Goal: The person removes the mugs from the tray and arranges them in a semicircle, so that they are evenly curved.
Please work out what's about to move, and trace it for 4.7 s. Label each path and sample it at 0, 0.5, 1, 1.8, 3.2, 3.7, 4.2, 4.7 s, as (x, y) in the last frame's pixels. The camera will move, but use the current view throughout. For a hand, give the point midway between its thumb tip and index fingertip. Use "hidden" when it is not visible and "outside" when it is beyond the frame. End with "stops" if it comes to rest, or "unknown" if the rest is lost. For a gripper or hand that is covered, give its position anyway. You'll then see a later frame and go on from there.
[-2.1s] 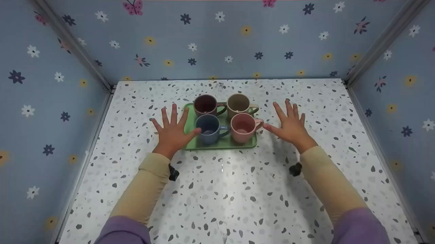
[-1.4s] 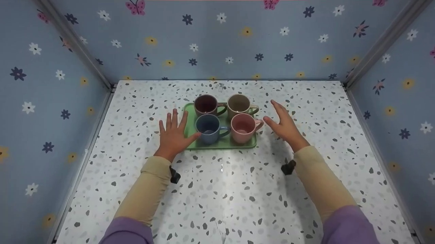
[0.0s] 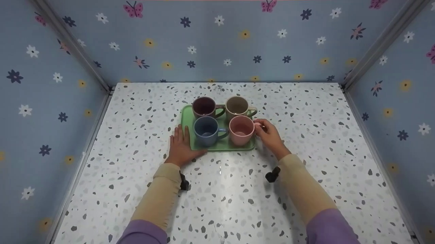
pink mug: (241, 130) (241, 130) (242, 130) (256, 123) (273, 123) (276, 117) (277, 115) (278, 115)
right hand: (249, 120) (249, 122) (249, 123) (263, 115) (280, 115) (284, 111) (286, 108) (289, 99)

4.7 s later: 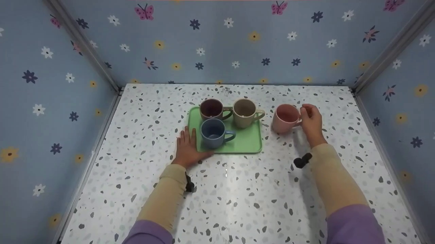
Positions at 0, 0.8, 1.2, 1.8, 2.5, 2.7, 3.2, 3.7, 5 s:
beige mug: (244, 113) (244, 113) (244, 113) (244, 113) (244, 114) (244, 113) (245, 115) (245, 116) (265, 125)
right hand: (298, 103) (275, 92) (264, 94) (253, 104) (252, 111) (251, 112) (252, 115) (253, 116) (274, 122)

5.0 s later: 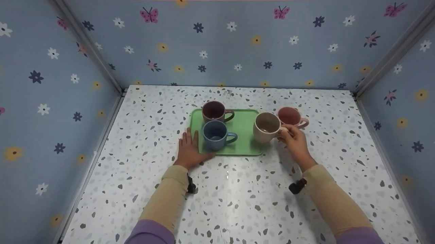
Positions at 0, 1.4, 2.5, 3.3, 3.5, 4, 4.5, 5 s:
beige mug: (266, 127) (297, 139) (308, 137) stops
right hand: (275, 125) (305, 134) (315, 132) (317, 131) (317, 131) (317, 131) (324, 121) (309, 99)

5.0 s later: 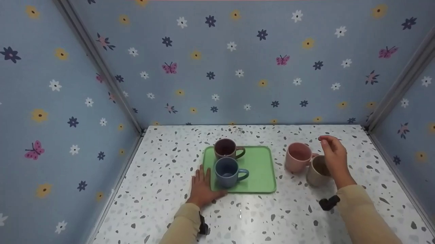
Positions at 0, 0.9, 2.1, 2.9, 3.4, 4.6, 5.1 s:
blue mug: (227, 172) (227, 172) (227, 172) (227, 172) (229, 173) (264, 176) (283, 183)
right hand: (317, 135) (277, 135) (243, 158) (234, 166) (237, 166) (273, 170) (292, 177)

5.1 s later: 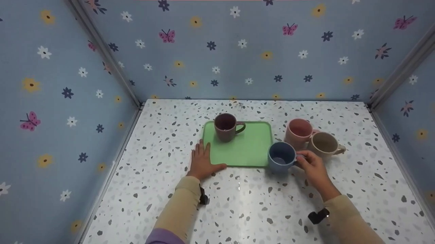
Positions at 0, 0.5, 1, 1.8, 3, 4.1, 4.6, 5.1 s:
blue mug: (281, 157) (299, 162) (312, 166) (322, 169) (326, 169) stops
right hand: (291, 152) (309, 157) (321, 161) (330, 163) (347, 139) (274, 112) (246, 118) (236, 120)

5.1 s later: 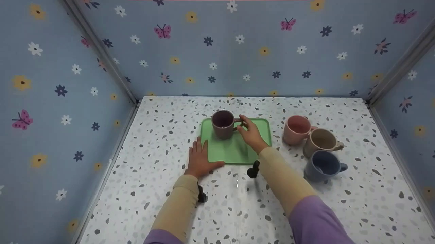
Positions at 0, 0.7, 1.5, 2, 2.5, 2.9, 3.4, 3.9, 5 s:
dark mauve mug: (223, 125) (223, 125) (227, 128) (235, 130) (244, 134) (252, 139) (264, 152) (276, 163) (294, 174)
right hand: (234, 117) (230, 120) (235, 124) (244, 126) (253, 129) (262, 135) (274, 148) (286, 160) (305, 175)

